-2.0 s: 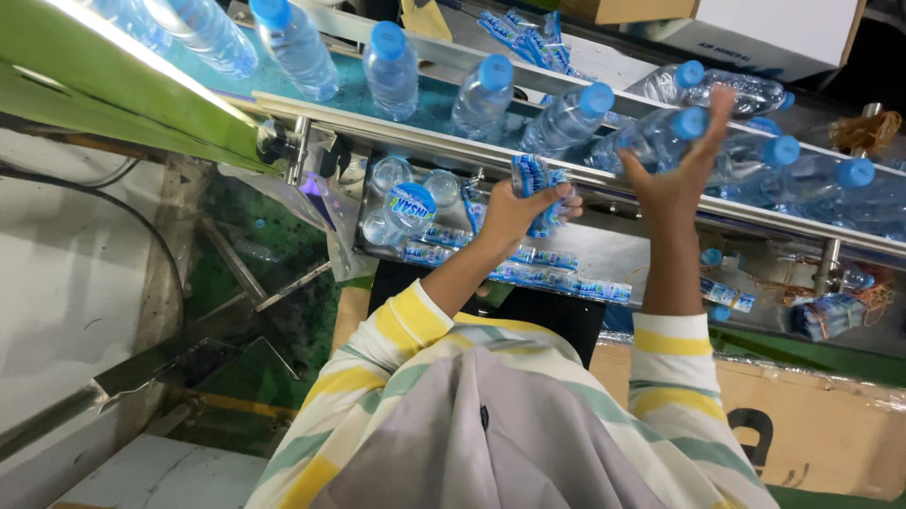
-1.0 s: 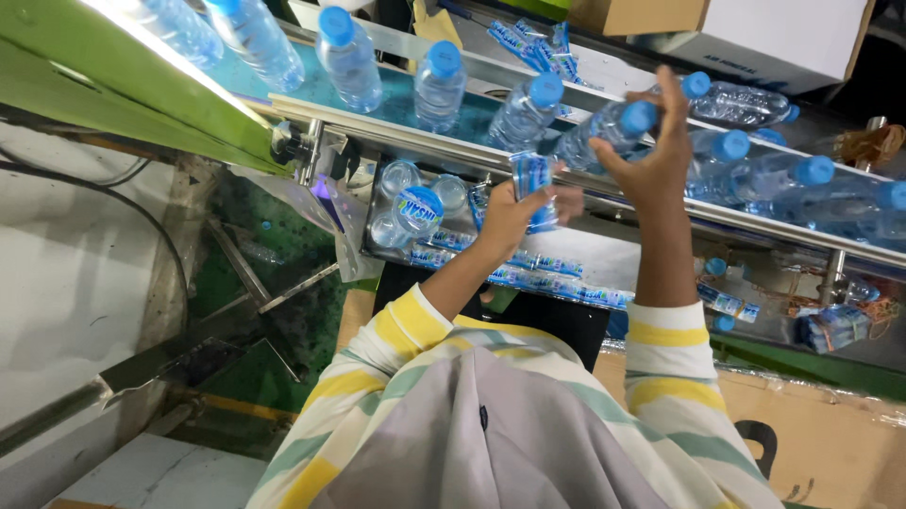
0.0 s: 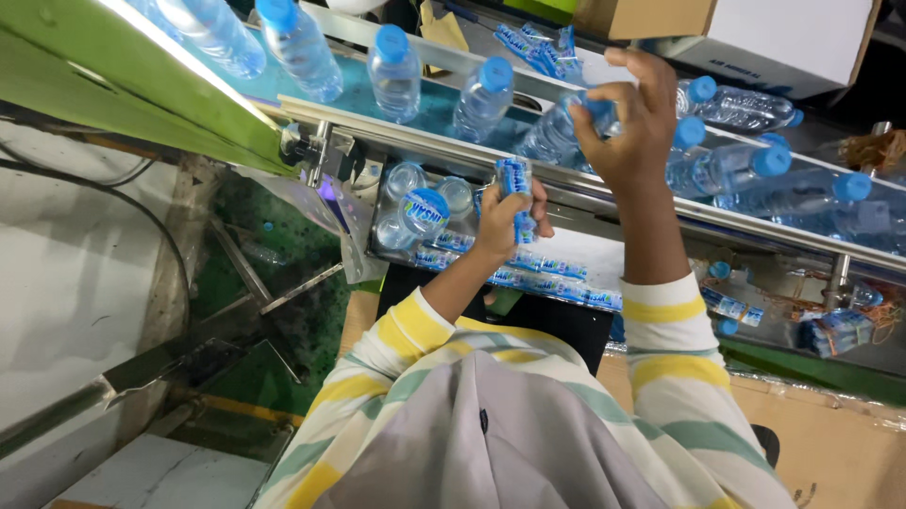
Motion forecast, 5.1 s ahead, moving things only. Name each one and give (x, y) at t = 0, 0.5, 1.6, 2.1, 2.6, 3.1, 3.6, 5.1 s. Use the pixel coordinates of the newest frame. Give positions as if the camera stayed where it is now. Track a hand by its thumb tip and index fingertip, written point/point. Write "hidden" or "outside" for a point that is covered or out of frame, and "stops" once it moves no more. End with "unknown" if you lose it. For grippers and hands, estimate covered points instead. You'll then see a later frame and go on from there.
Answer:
bundle of blue bottle labels: (518, 197) (530, 191) (557, 199) (567, 207) (586, 215) (574, 224) (591, 216) (553, 206)
blue label sleeve: hidden hidden hidden hidden (614, 223) (704, 145) hidden hidden
left hand: (536, 194)/(545, 196) (569, 187)/(555, 190) (582, 199)/(593, 184) (593, 208)/(602, 193) (629, 217)/(608, 228) (586, 226)/(601, 234) (614, 215)/(623, 212) (582, 188)/(580, 208)
right hand: (574, 97)/(594, 97) (549, 207)/(601, 174) (660, 132)/(774, 94) (708, 157)/(829, 136) (608, 232)/(623, 232) (684, 141)/(713, 126) (694, 161)/(823, 133) (626, 129)/(631, 126)

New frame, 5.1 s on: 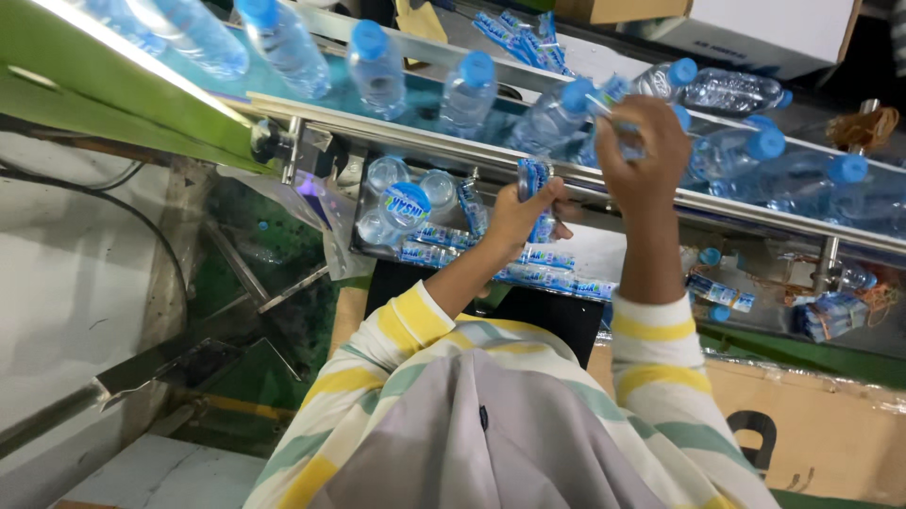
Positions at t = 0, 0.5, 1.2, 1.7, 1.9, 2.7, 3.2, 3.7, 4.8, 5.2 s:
bundle of blue bottle labels: (535, 197) (535, 189) (487, 170) (508, 192) (511, 198) (560, 203) (554, 199) (550, 202) (545, 212) (554, 216)
blue label sleeve: hidden hidden (561, 130) (619, 97) (638, 103) hidden hidden hidden hidden hidden
blue label sleeve: hidden hidden hidden hidden hidden hidden hidden hidden (654, 116) (691, 133)
left hand: (562, 177)/(562, 197) (555, 184)/(568, 168) (497, 141)/(515, 152) (527, 176)/(544, 192) (531, 188)/(544, 196) (581, 201)/(591, 183) (581, 179)/(582, 198) (562, 210)/(582, 199) (569, 190)/(571, 222) (581, 200)/(577, 230)
right hand: (602, 115)/(607, 112) (597, 132)/(678, 79) (561, 117)/(570, 130) (609, 106)/(617, 113) (623, 104)/(628, 103) (668, 147)/(801, 128) (655, 156)/(665, 162) (650, 136)/(735, 92) (650, 129)/(659, 156) (664, 139)/(700, 103)

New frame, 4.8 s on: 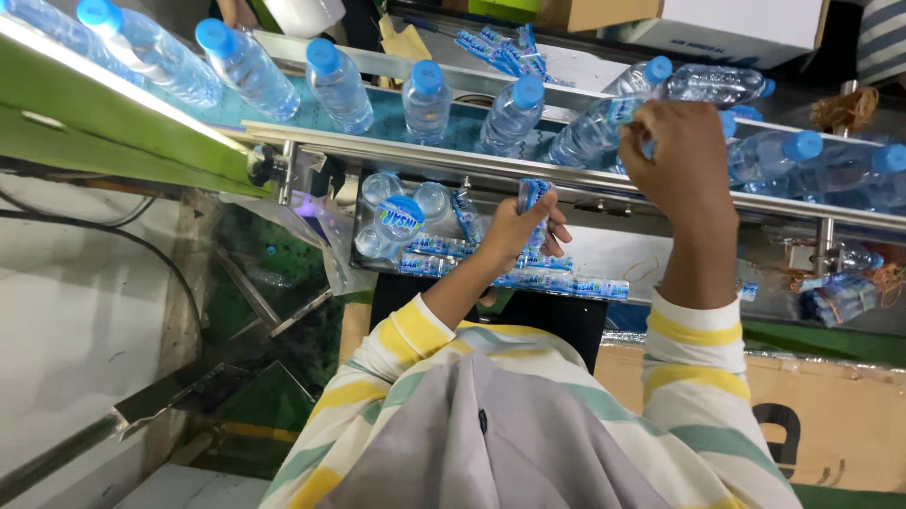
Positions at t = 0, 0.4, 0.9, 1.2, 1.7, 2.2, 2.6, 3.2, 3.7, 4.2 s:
bundle of blue bottle labels: (534, 215) (543, 218) (549, 208) (542, 207) (543, 212) (556, 214) (558, 208) (563, 220) (549, 201) (559, 190)
blue label sleeve: (628, 113) (668, 127) hidden hidden hidden hidden hidden hidden hidden hidden
left hand: (554, 191)/(561, 222) (568, 200)/(567, 230) (573, 200)/(582, 206) (567, 196)/(533, 216) (571, 190)/(576, 214) (576, 212)/(591, 195) (583, 208)/(572, 212) (583, 204)/(593, 222) (573, 172)/(580, 203) (587, 190)/(589, 186)
right hand: (626, 127)/(638, 151) (642, 135)/(673, 97) (684, 150)/(824, 87) (701, 150)/(859, 127) (662, 156)/(670, 160) (671, 148)/(763, 93) (692, 143)/(830, 136) (667, 107)/(672, 110) (679, 130)/(783, 87) (649, 194)/(674, 176)

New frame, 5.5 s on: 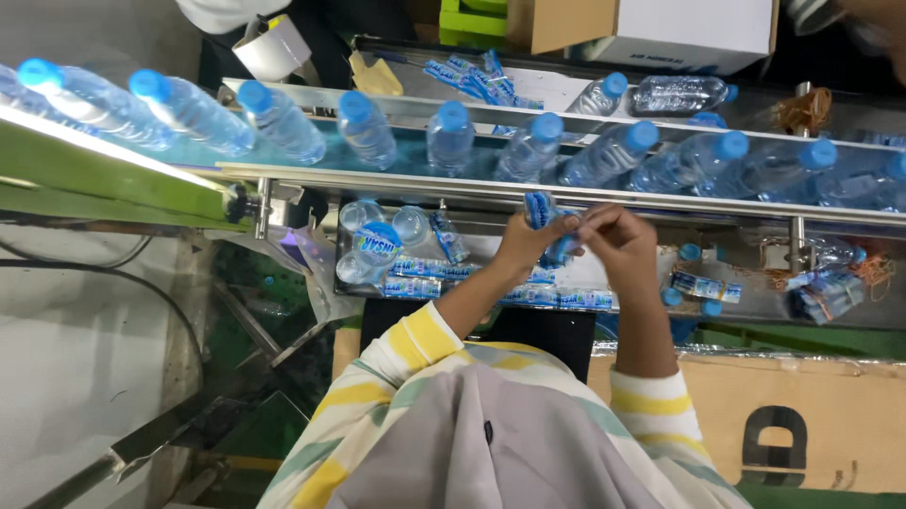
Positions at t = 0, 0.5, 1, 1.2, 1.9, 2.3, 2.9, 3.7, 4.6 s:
bundle of blue bottle labels: (544, 226) (519, 226) (527, 229) (532, 234) (556, 229) (542, 236) (542, 221) (528, 218) (506, 211)
blue label sleeve: (565, 240) (601, 137) (679, 117) (703, 128) hidden hidden hidden hidden hidden
blue label sleeve: hidden hidden hidden hidden (580, 238) (658, 143) hidden hidden hidden
left hand: (583, 215)/(564, 230) (528, 221)/(547, 224) (537, 225)/(558, 223) (543, 232)/(563, 230) (580, 221)/(572, 231) (561, 211)/(573, 232) (573, 213)/(566, 221) (559, 210)/(561, 211) (526, 204)/(537, 190)
right hand: (569, 234)/(581, 232) (583, 138)/(595, 116) (685, 134)/(677, 122) (703, 139)/(702, 145) (585, 231)/(592, 230) (643, 130)/(657, 127) (585, 222)/(592, 224) (604, 187)/(689, 149) (541, 164)/(619, 101)

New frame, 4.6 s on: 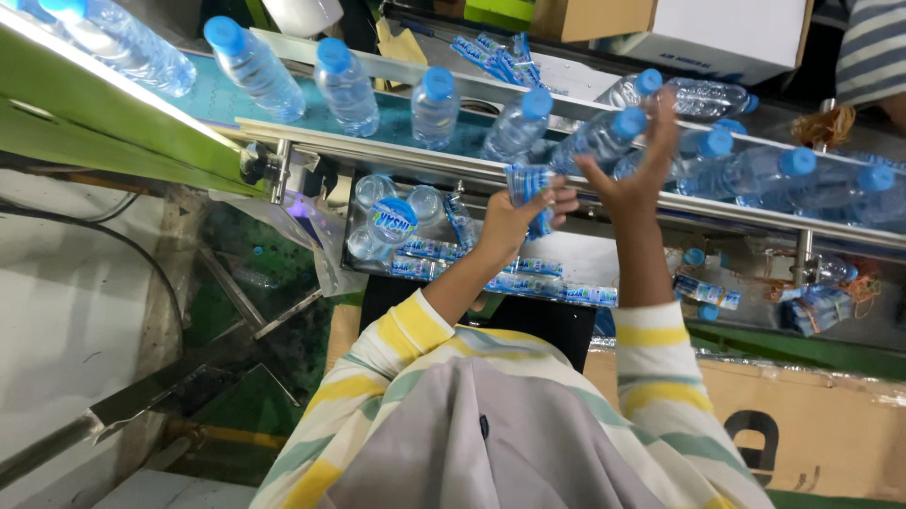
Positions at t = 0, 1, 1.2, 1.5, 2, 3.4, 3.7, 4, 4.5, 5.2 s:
bundle of blue bottle labels: (531, 198) (509, 211) (520, 217) (526, 219) (540, 214) (546, 211) (551, 216) (560, 214) (579, 216) (573, 231)
blue label sleeve: hidden (567, 103) (591, 121) (624, 132) hidden hidden hidden hidden hidden hidden
left hand: (553, 192)/(563, 180) (526, 188)/(538, 209) (537, 195)/(548, 216) (545, 197)/(554, 219) (556, 215)/(574, 209) (564, 208)/(578, 193) (580, 214)/(584, 210) (595, 206)/(589, 215) (612, 211)/(603, 227) (589, 222)/(600, 242)
right hand: (575, 153)/(665, 96) (553, 115)/(557, 112) (588, 122)/(589, 116) (613, 128)/(623, 123) (647, 150)/(726, 122) (658, 139)/(725, 113) (672, 150)/(778, 135) (599, 162)/(646, 122) (610, 223)/(618, 217) (695, 158)/(746, 133)

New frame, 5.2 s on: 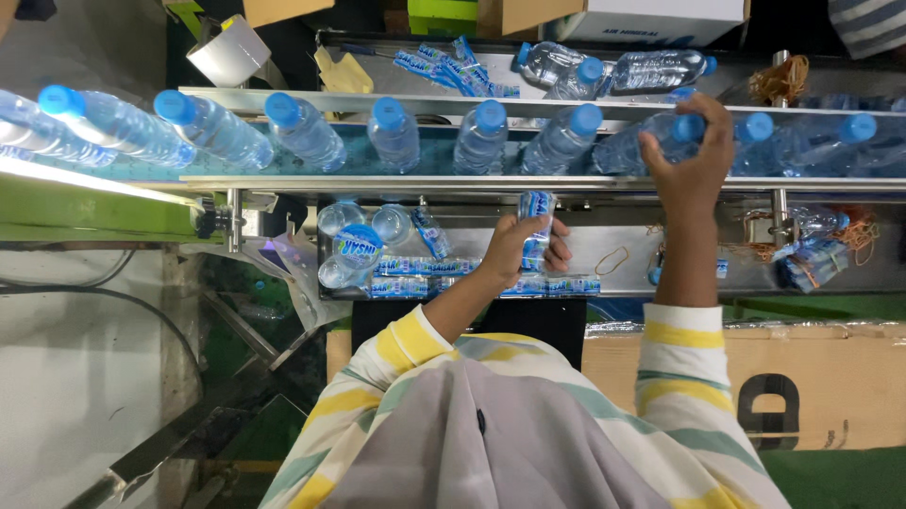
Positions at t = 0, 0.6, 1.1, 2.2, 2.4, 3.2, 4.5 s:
bundle of blue bottle labels: (535, 229) (541, 217) (522, 212) (509, 218) (510, 220) (522, 219) (476, 222)
blue label sleeve: hidden hidden hidden (598, 112) (621, 113) hidden hidden
left hand: (548, 217)/(565, 235) (569, 197)/(567, 218) (541, 206)/(553, 197) (526, 195)/(540, 218) (525, 197)/(542, 220) (550, 206)/(545, 210) (486, 195)/(509, 210)
right hand: (646, 135)/(688, 103) (630, 201)/(620, 210) (602, 134)/(657, 92) (592, 113)/(591, 115) (607, 117)/(615, 115) (541, 219)/(552, 216) (455, 135)/(461, 133)

